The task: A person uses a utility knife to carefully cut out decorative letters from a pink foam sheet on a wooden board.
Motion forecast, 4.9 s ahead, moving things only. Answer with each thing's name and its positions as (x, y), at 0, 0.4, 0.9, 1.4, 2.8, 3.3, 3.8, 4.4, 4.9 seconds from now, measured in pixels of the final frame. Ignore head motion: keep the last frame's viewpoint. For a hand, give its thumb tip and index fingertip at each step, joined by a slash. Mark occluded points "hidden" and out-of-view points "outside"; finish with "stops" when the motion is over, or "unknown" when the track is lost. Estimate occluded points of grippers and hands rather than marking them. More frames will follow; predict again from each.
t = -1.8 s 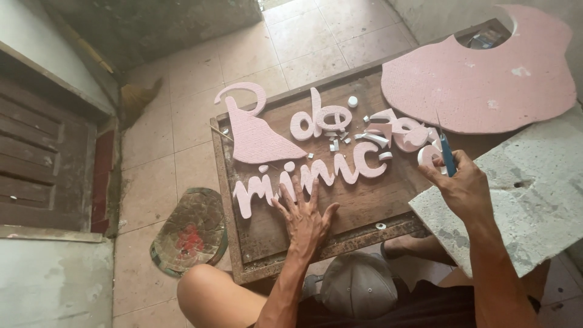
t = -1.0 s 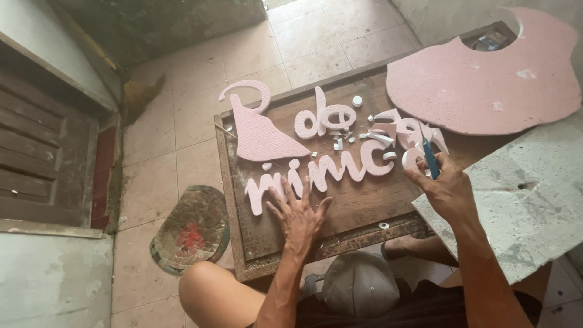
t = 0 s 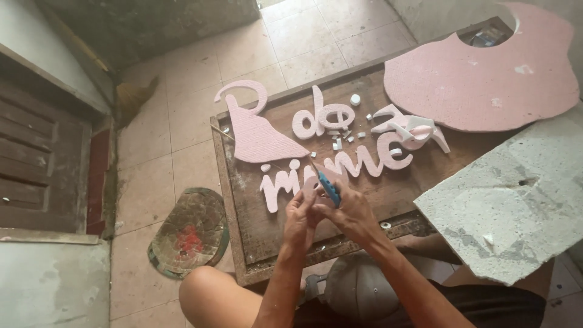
blue utility knife: (328, 188) (352, 190) (366, 184) (375, 187) (378, 187) (376, 188) (367, 186) stops
pink foam letter a: (316, 190) (294, 184) (322, 199) (328, 185) (330, 181) (325, 182) (308, 175) stops
left hand: (311, 193)/(313, 185) (284, 183)/(287, 179) (314, 190)/(319, 193) (319, 194)/(318, 188) (296, 184)/(311, 184) (320, 194)/(317, 186) (305, 184)/(301, 179) stops
right hand: (308, 207)/(321, 198) (339, 199)/(345, 198) (347, 192)/(353, 187) (362, 183)/(362, 184) (360, 188)/(364, 182) (358, 189)/(362, 182) (353, 192)/(353, 184) stops

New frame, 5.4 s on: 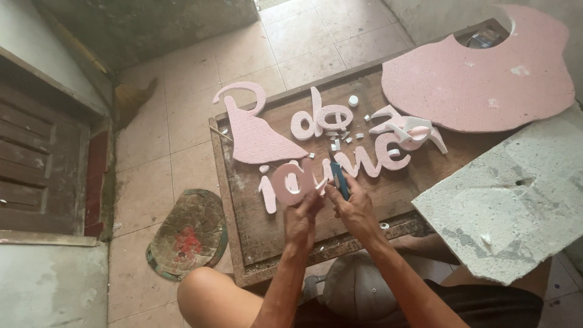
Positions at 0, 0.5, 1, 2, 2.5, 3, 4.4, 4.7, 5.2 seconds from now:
blue utility knife: (339, 179) (315, 198) (312, 198) (307, 199) (340, 180) (362, 179) (311, 192) stops
pink foam letter a: (293, 183) (266, 181) (267, 180) (263, 182) (296, 185) (317, 179) (302, 173) stops
left hand: (313, 186)/(312, 182) (289, 185)/(286, 180) (292, 185)/(285, 178) (286, 179)/(287, 182) (322, 191)/(316, 191) (290, 185)/(300, 179) (294, 181)/(288, 174) stops
right hand: (327, 186)/(328, 183) (317, 216)/(321, 189) (315, 216)/(319, 190) (311, 215)/(313, 194) (328, 189)/(337, 176) (348, 183)/(358, 173) (316, 202)/(315, 191) (314, 199)/(313, 190) (318, 205)/(314, 193)

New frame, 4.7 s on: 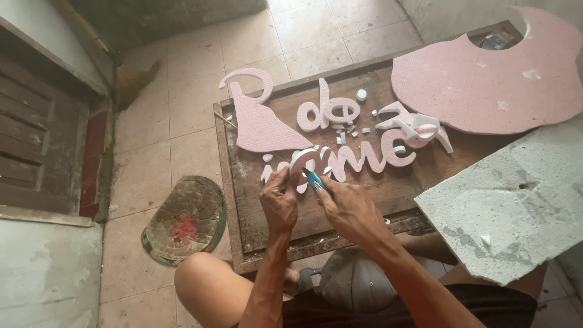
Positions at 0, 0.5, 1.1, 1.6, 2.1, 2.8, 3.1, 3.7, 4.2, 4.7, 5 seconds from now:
right hand: (320, 191)/(318, 182) (324, 196)/(319, 185) (322, 197)/(316, 186) (323, 197)/(320, 195) (324, 192)/(322, 194) (325, 193)/(323, 190) (330, 194)/(321, 185) (334, 196)/(326, 190) (334, 190)/(325, 179) (319, 201)/(320, 180) (318, 199)/(320, 185)

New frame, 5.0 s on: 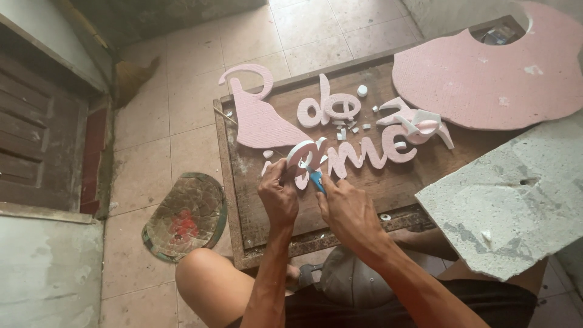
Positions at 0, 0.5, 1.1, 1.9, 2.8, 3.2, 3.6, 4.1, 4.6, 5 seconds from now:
blue utility knife: (317, 181) (316, 183) (314, 183) (318, 178) (351, 157) (352, 167) (356, 163) (368, 164) (429, 158) (469, 154)
pink foam letter a: (304, 159) (302, 157) (301, 155) (299, 154) (301, 164) (314, 166) (315, 167) (300, 161) (390, 151) (428, 139)
left hand: (297, 165)/(293, 159) (293, 163)/(289, 157) (292, 162)/(287, 156) (289, 163)/(284, 157) (289, 165)/(290, 162) (302, 174)/(306, 164) (288, 170)/(297, 159) (287, 167)/(287, 162) (303, 171)/(298, 160) (304, 175)/(305, 168)
right hand: (319, 195)/(321, 181) (320, 200)/(321, 188) (319, 197)/(318, 190) (327, 189)/(321, 190) (338, 165)/(346, 160) (339, 168)/(348, 165) (343, 167)/(353, 160) (353, 166)/(364, 162) (414, 157)/(429, 157) (455, 149)/(467, 151)

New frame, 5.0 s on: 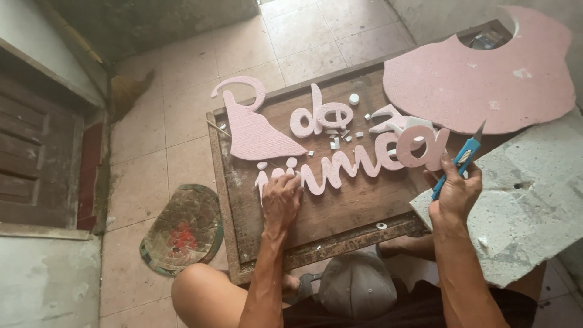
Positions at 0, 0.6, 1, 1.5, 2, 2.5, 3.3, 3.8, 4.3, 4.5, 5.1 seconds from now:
blue utility knife: (463, 160) (439, 133) (427, 120) (434, 122) (398, 125) (324, 114) (331, 120) (296, 117) (277, 128) (270, 133) (272, 144)
pink foam letter a: (420, 147) (404, 131) (391, 119) (397, 123) (362, 122) (290, 119) (262, 136) (262, 136) (262, 136) (262, 136) (285, 130)
large pink foam letter R: (250, 128) (250, 128) (250, 128) (250, 128) (251, 135) (196, 130) (186, 171) (183, 175) (175, 178) (206, 160) (206, 148)
pink foam letter o: (334, 115) (334, 115) (334, 115) (334, 115) (334, 115) (334, 115) (330, 115) (299, 103) (248, 142) (244, 139) (251, 138)
left hand: (300, 185)/(300, 178) (309, 185)/(312, 181) (358, 207)/(344, 182) (348, 195)/(333, 177) (265, 151)/(231, 142) (203, 147)/(191, 150) (191, 195)/(186, 197) (188, 199)/(185, 203) (181, 199)/(180, 200) (211, 182)/(212, 176) (211, 182)/(214, 175)
right hand: (448, 156)/(460, 157) (430, 131)/(442, 132) (414, 119)/(426, 121) (423, 120)/(435, 122) (389, 123)/(400, 124) (313, 114)/(324, 116) (335, 128)/(331, 117) (302, 122)/(303, 124) (281, 141)/(275, 125) (278, 143)/(267, 129) (274, 150)/(276, 147)

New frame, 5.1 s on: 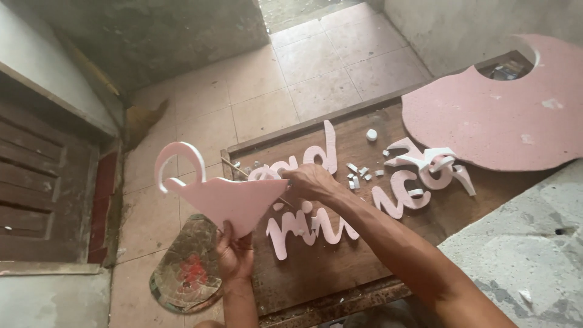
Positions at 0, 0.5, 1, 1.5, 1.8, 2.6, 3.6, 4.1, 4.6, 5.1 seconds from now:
blue utility knife: (286, 181) (323, 168) (332, 159) (277, 170) (299, 156) (362, 129) (371, 161) (394, 213) (433, 175) (545, 137)
pink foam letter a: (298, 166) (316, 160) (354, 159) stops
large pink foam letter R: (219, 195) (223, 201) (208, 203) (186, 216) (195, 212) (201, 211) (205, 208) (203, 209) (206, 210) (200, 211)
pink foam letter d: (320, 156) (320, 156) (320, 156) (320, 156) (324, 156) (310, 168) stops
pink foam letter o: (264, 176) (306, 175) (303, 178) (283, 169) (279, 177) stops
bunch of pink and white foam offcuts: (435, 164) (435, 164) (435, 164) (435, 164) (435, 164) (435, 164) (435, 164) (435, 164) (436, 166) (500, 139)
left hand: (223, 225)/(227, 217) (229, 222)/(229, 219) (219, 224)/(218, 221) (193, 242)/(189, 233) (200, 239)/(197, 230) (203, 237)/(201, 229) (204, 231)/(200, 228) (204, 232)/(200, 230) (208, 234)/(207, 226) (202, 238)/(201, 229)
right hand: (288, 187)/(290, 184) (340, 174)/(330, 164) (341, 172)/(331, 163) (288, 177)/(291, 173) (305, 157)/(309, 151) (372, 136)/(366, 134) (367, 181)/(369, 178) (407, 220)/(397, 205) (443, 178)/(441, 175) (519, 141)/(510, 139)

